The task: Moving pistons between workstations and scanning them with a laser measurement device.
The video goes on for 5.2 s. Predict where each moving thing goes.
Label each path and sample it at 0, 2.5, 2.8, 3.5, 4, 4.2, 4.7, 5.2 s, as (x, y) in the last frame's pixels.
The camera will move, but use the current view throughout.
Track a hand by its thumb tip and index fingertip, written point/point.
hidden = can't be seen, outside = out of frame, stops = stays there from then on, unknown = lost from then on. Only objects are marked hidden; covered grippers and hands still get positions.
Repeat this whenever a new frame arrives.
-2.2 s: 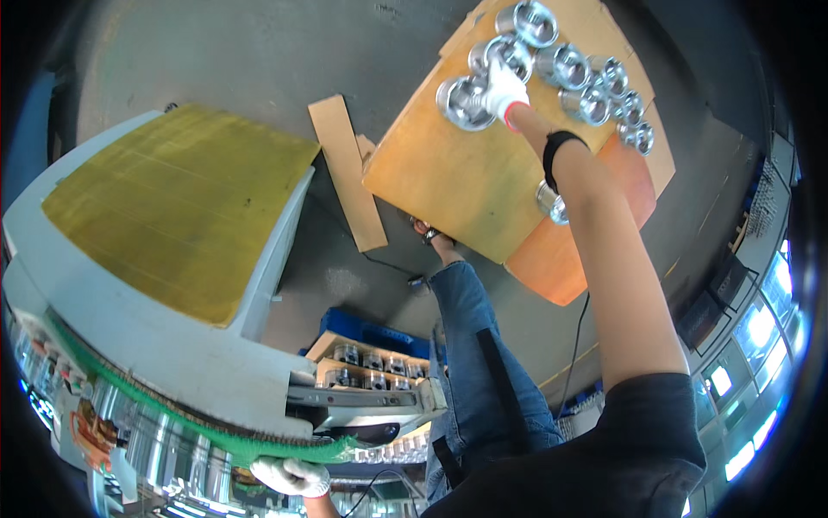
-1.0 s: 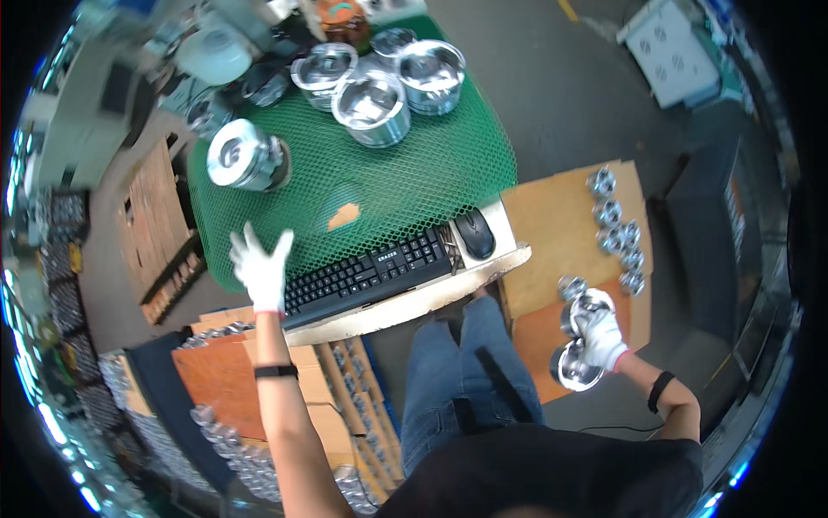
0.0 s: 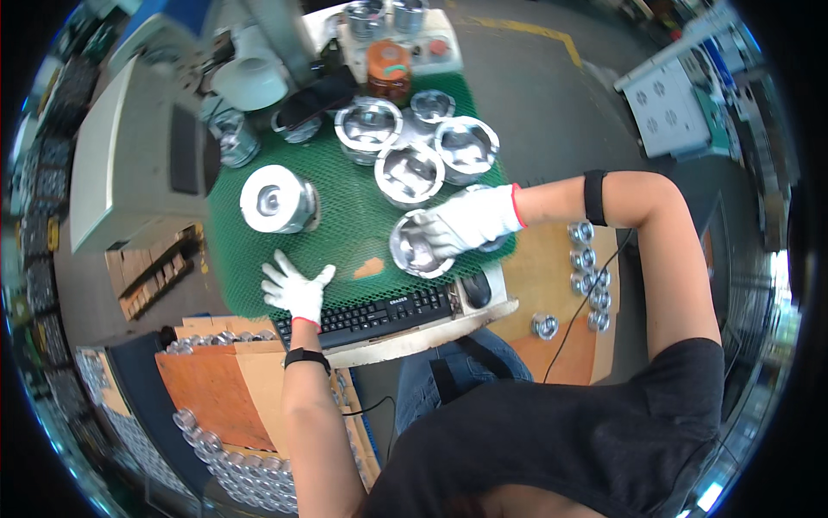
shiny aluminum piston: (545, 326) (515, 431) (514, 416) (509, 356) (397, 431) (285, 443) (224, 394) (406, 323)
left hand: (331, 269)/(275, 252) (388, 514)/(393, 512) (405, 490)/(407, 486) (385, 450)/(383, 444) (306, 415)/(313, 409) (257, 394)/(271, 384) (198, 399)/(221, 367) (269, 255)/(279, 240)
right hand: (447, 238)/(424, 246) (521, 403)/(514, 410) (517, 382)/(511, 389) (506, 352)/(503, 341) (405, 430)/(399, 415) (306, 472)/(297, 452) (283, 373)/(281, 382) (427, 317)/(417, 309)

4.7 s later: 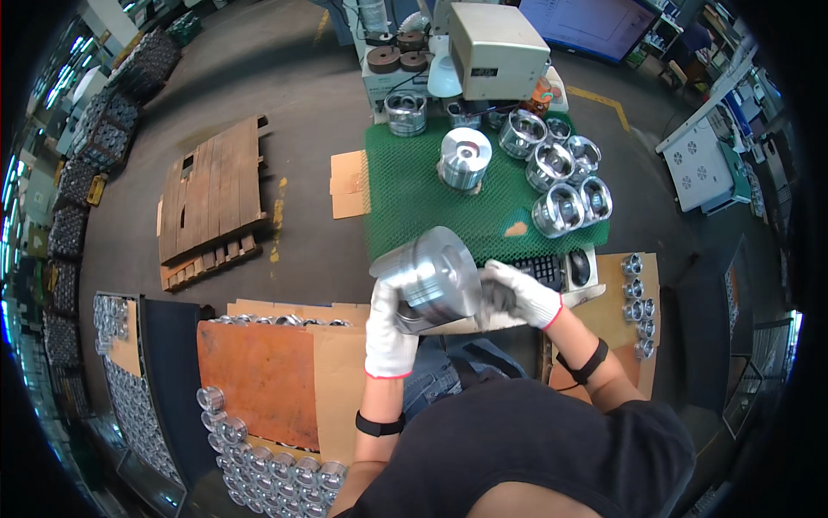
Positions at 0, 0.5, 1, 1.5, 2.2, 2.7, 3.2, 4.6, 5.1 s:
shiny aluminum piston: (430, 278) (538, 290) (516, 244) (469, 164) (458, 161) (468, 158) stops
shiny aluminum piston: (464, 158) (464, 158) (453, 230) (377, 359) (389, 329) (368, 269) (404, 281) hidden (404, 141)
left hand: (391, 282)/(414, 263) (444, 202)/(443, 199) (459, 246)/(428, 211) (382, 373)/(352, 359) (376, 340)/(360, 322) (358, 281)/(354, 267) (383, 294)/(386, 282) (394, 276)/(401, 274) (376, 305)/(383, 298)
right hand: (495, 264)/(469, 290) (553, 281)/(543, 278) (526, 231)/(523, 225) (472, 153)/(473, 147) (452, 167)/(459, 132) (500, 273)/(511, 243) (482, 293)/(471, 284) (461, 297)/(460, 296) (532, 224)/(543, 220)

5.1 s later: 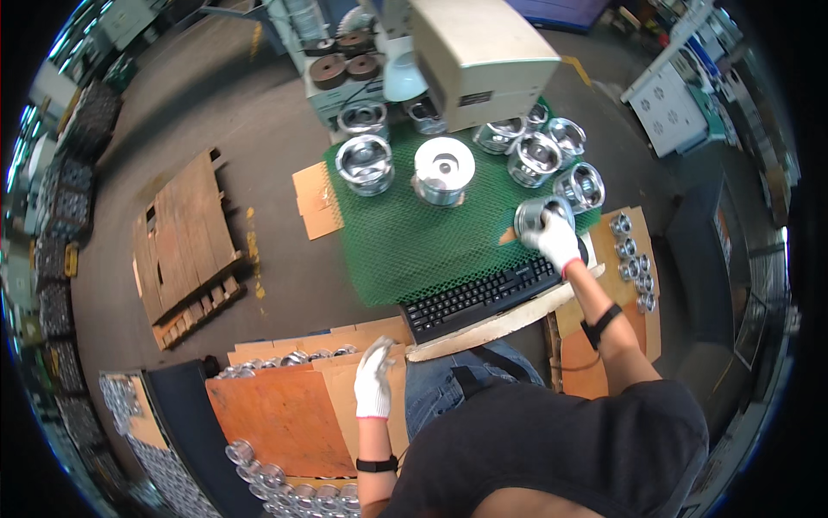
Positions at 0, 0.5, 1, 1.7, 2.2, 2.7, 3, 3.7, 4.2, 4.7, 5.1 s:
shiny aluminum piston: (542, 220) (339, 419) (465, 304) (515, 222) (442, 173) (433, 175) (427, 177) (441, 172) stops
shiny aluminum piston: (442, 171) (442, 171) (442, 171) (451, 237) (380, 398) (401, 392) (400, 381) (418, 362) (466, 356) (379, 222) (372, 215)
left hand: (379, 352)/(383, 340) (322, 410)/(323, 377) (447, 309)/(452, 308) (459, 255)/(417, 213) (385, 405)/(356, 395) (402, 402)/(379, 389) (397, 387)/(374, 376) (409, 372)/(405, 351) (435, 371)/(431, 355) (379, 393)/(382, 384) (381, 352)/(386, 344)
right hand: (522, 228)/(531, 219) (346, 414)/(329, 397) (477, 286)/(464, 285) (525, 213)/(522, 203) (441, 162)/(441, 156) (436, 193)/(419, 148) (424, 191)/(414, 149) (485, 318)/(468, 310) (466, 359)/(457, 349) (370, 247)/(373, 237) (369, 238)/(361, 223)

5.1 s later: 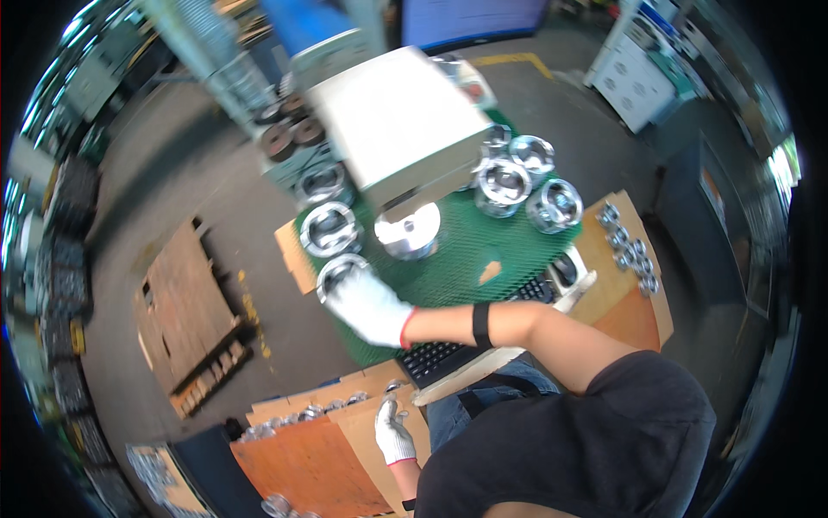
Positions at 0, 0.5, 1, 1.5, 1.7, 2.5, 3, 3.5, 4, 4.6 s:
shiny aluminum piston: (408, 228) (408, 228) (408, 228) (408, 228) (408, 228) (438, 287) (396, 439) (386, 449) (372, 420) (474, 406)
shiny aluminum piston: (554, 206) (551, 206) (458, 363) (357, 412) (427, 368) (509, 262) (410, 222) (398, 234) (408, 230) (408, 230)
left hand: (385, 405)/(389, 396) (422, 352)/(425, 343) (378, 421)/(384, 408) (312, 446)/(319, 415) (401, 382)/(405, 364) (445, 295)/(398, 265) (401, 442)/(374, 438) (388, 450)/(381, 445) (371, 422)/(356, 405) (469, 412)/(459, 393)
right hand: (349, 308)/(339, 294) (547, 200)/(556, 199) (454, 382)/(441, 365) (387, 394)/(370, 377) (446, 338)/(423, 335) (516, 253)/(510, 242) (406, 213)/(405, 205) (390, 250)/(378, 211) (460, 318)/(455, 285) (482, 363)/(467, 377)

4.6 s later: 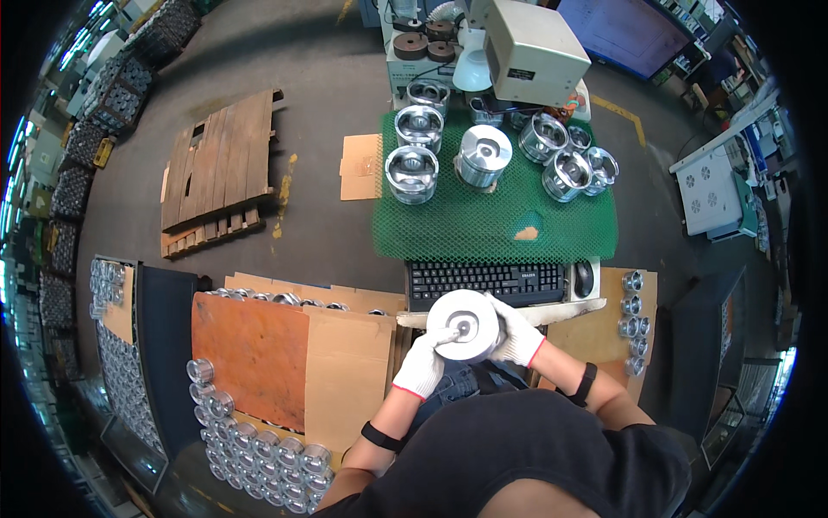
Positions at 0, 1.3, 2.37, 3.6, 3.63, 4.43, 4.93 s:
shiny aluminum piston: (464, 325) (407, 231) (570, 353) (438, 402) (433, 406) (484, 376) (381, 375)
shiny aluminum piston: (411, 174) (411, 174) (565, 298) (383, 394) (379, 397) (440, 354) (338, 360)
shiny aluminum piston: (419, 129) (419, 129) (419, 129) (365, 481) (357, 478) (242, 411) (238, 417)
left hand: (454, 335)/(452, 316) (387, 248)/(409, 250) (412, 169)/(401, 142) (381, 465)/(373, 465) (374, 462)/(365, 462) (255, 407)/(250, 406) (293, 403)/(266, 398)
right hand: (489, 293)/(467, 304) (408, 235)/(400, 201) (565, 330)/(554, 309) (418, 410)/(388, 408) (415, 414)/(384, 412) (461, 375)/(447, 364) (355, 378)/(335, 373)

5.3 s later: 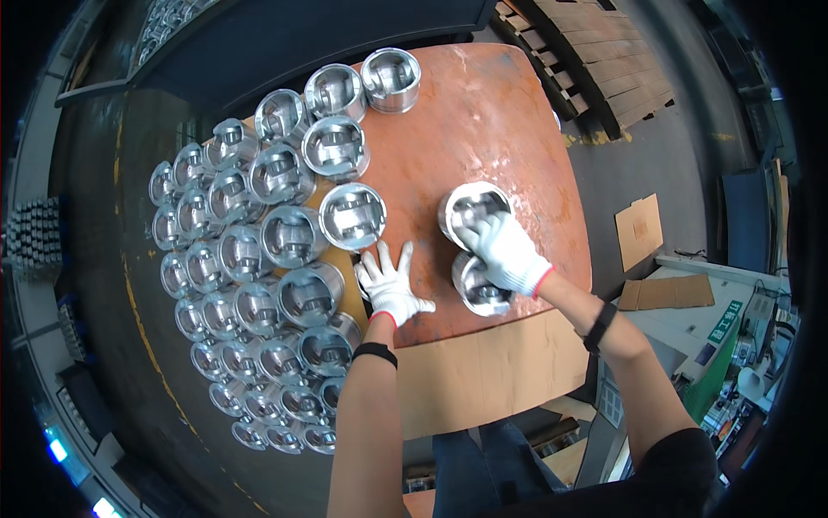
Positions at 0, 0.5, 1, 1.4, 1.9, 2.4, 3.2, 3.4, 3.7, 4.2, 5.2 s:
shiny aluminum piston: (484, 282) (415, 202) (409, 188) hidden hidden hidden hidden hidden hidden hidden hidden
shiny aluminum piston: (475, 215) (399, 133) (394, 129) hidden hidden hidden hidden hidden hidden hidden hidden
left hand: (432, 306)/(406, 244) (433, 311)/(407, 251) (420, 304)/(398, 247) (407, 297)/(391, 241) (492, 494)/(496, 483) outside (382, 513)/(385, 501) outside outside outside outside
right hand: (481, 265)/(463, 229) (408, 168)/(383, 142) (434, 346)/(423, 318) (521, 512)/(530, 503) outside (228, 473)/(229, 466) outside outside outside outside outside

